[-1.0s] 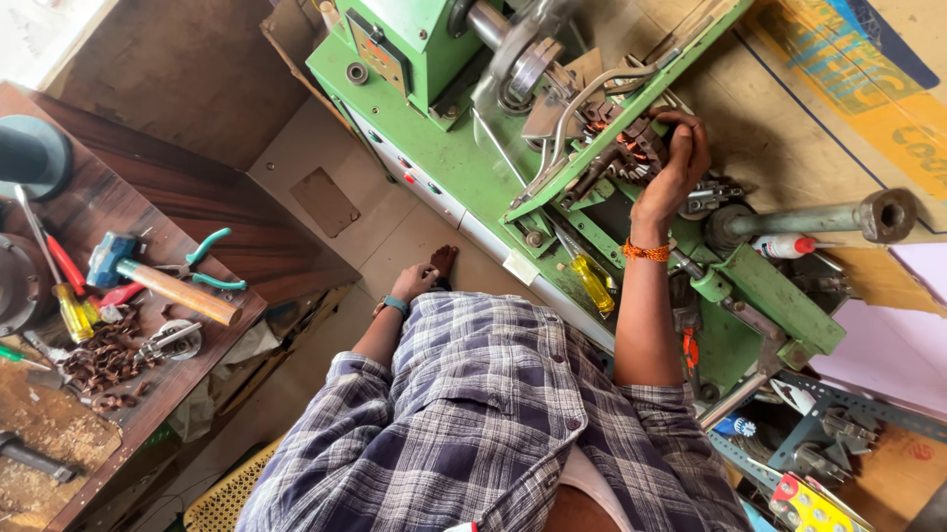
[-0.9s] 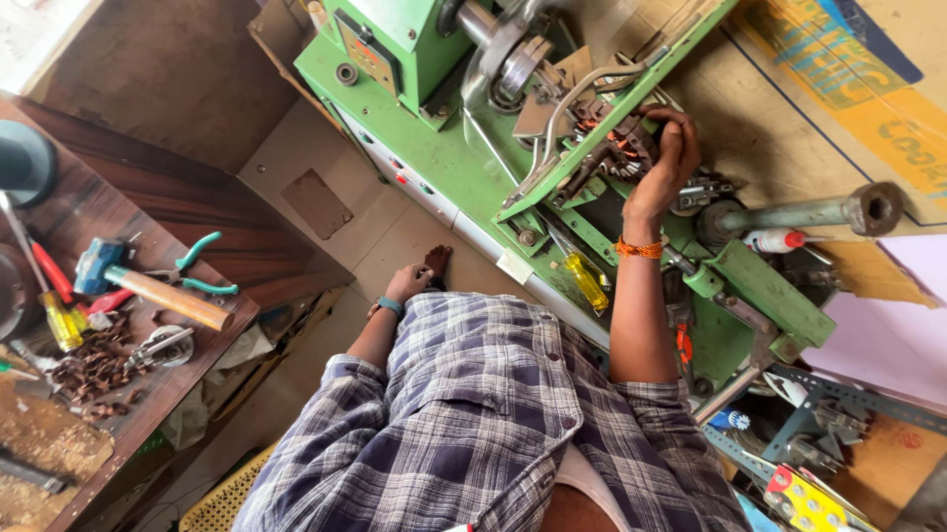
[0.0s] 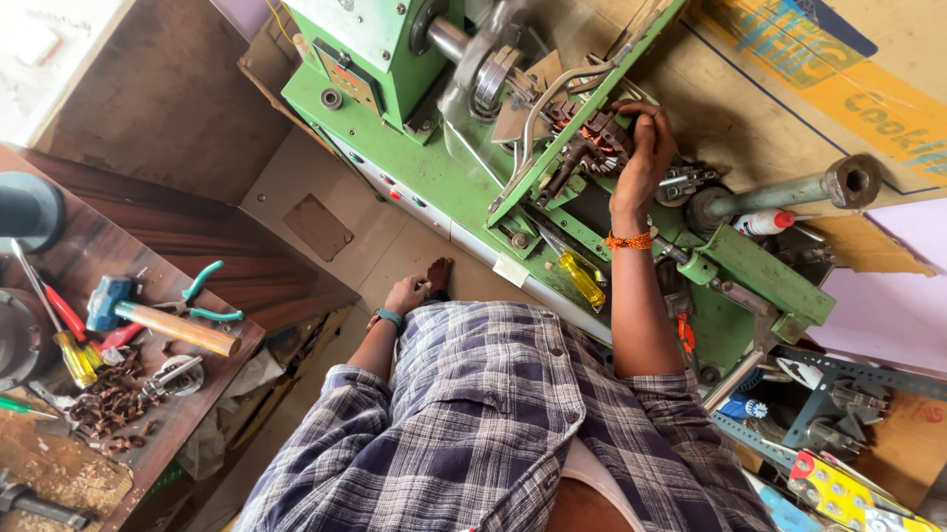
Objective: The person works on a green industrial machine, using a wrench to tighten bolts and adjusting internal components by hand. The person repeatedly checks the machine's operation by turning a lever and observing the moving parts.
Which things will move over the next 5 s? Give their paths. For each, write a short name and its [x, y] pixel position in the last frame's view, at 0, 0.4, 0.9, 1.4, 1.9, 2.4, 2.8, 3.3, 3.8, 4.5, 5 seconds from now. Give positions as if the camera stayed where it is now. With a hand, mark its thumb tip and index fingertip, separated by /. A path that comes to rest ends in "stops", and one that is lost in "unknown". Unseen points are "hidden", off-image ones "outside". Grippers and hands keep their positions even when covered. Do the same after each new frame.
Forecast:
copper-wound motor stator: [595, 136] [598, 136] [605, 129] [604, 129] [614, 131] [600, 142] [576, 141] [587, 133] stops
chrome lever handle: [735, 380] [735, 380] [735, 380] [735, 380] [735, 380] [735, 380] [735, 380] [735, 380] [735, 380] [805, 392] [826, 388]
curved metal winding arm: [456, 96] [456, 96] [456, 96] [456, 96] [456, 96] [456, 96] [456, 96] [456, 96] [456, 96] [443, 93] [446, 127]
left hand: [433, 280]/[432, 280] [437, 277]/[436, 279] [437, 280]/[437, 280] [435, 280]/[434, 280] [429, 289]/[429, 289] [382, 251]/[390, 249] [265, 194]/[281, 186] [446, 148]/[448, 141] [592, 86]/[582, 83] [479, 229]/[496, 190] [481, 237]/[493, 199]
right hand: [646, 117]/[623, 113] [641, 118]/[619, 116] [649, 112]/[638, 86] [645, 110]/[620, 102] [654, 114]/[627, 110] [658, 119]/[635, 119] [669, 125]/[646, 118] [799, 356]/[785, 349] [770, 410]/[755, 406] [866, 438]/[839, 433] [911, 390]/[899, 395]

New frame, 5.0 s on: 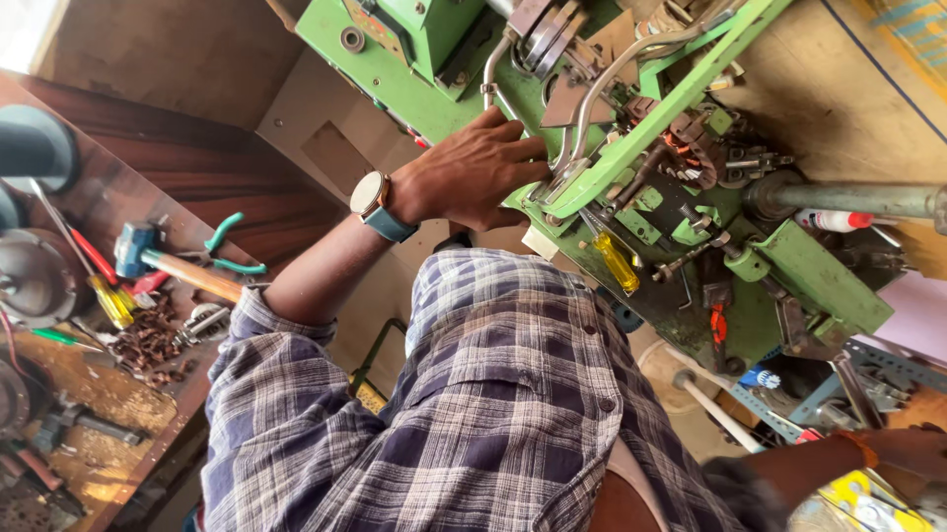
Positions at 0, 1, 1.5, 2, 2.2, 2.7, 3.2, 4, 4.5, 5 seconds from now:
copper-wound motor stator: [678, 143] [596, 110] [614, 111] [565, 129] [570, 143] [552, 153] [608, 147] [634, 140] [655, 136] [655, 131]
chrome lever handle: [857, 395] hidden hidden hidden hidden hidden [753, 422] [743, 389] [737, 376] hidden
curved metal winding arm: [491, 89] [504, 110] stops
left hand: [519, 221]/[538, 179] [471, 146]/[477, 122] [400, 102]/[457, 120] [419, 105]/[480, 126] [512, 119]/[527, 126] [577, 121]/[597, 98] [490, 104]/[555, 93] [515, 104]/[555, 97] [612, 134]/[626, 123] [627, 140]/[630, 128]
right hand: [945, 402]/[929, 403] [649, 112]/[661, 103] [666, 129]/[675, 105] [617, 137]/[632, 117] [634, 143]/[643, 116] [617, 133]/[633, 106] [799, 240]/[811, 219] [769, 405]/[732, 394] [751, 389]/[717, 372] [820, 322]/[813, 320]

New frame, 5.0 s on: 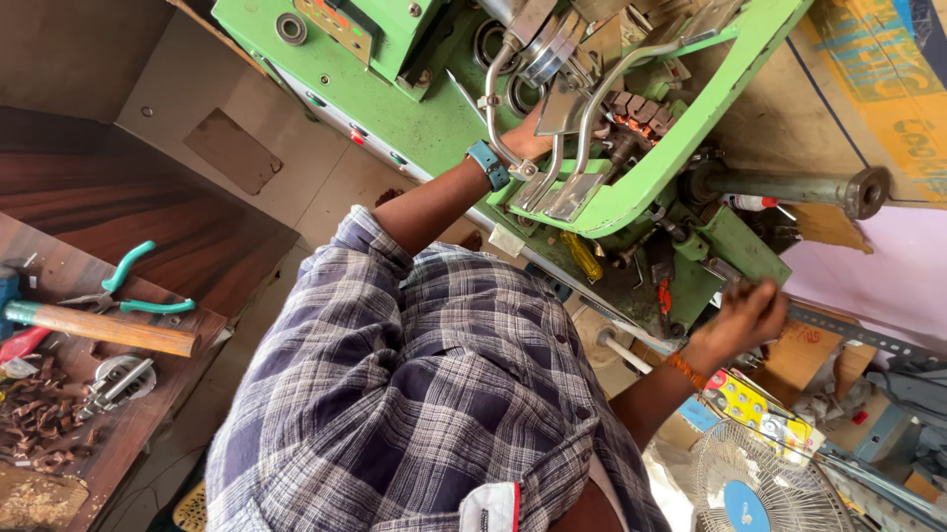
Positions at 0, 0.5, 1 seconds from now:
right hand: [771, 283]/[763, 282] [685, 104]/[682, 96] [661, 91]/[652, 85]

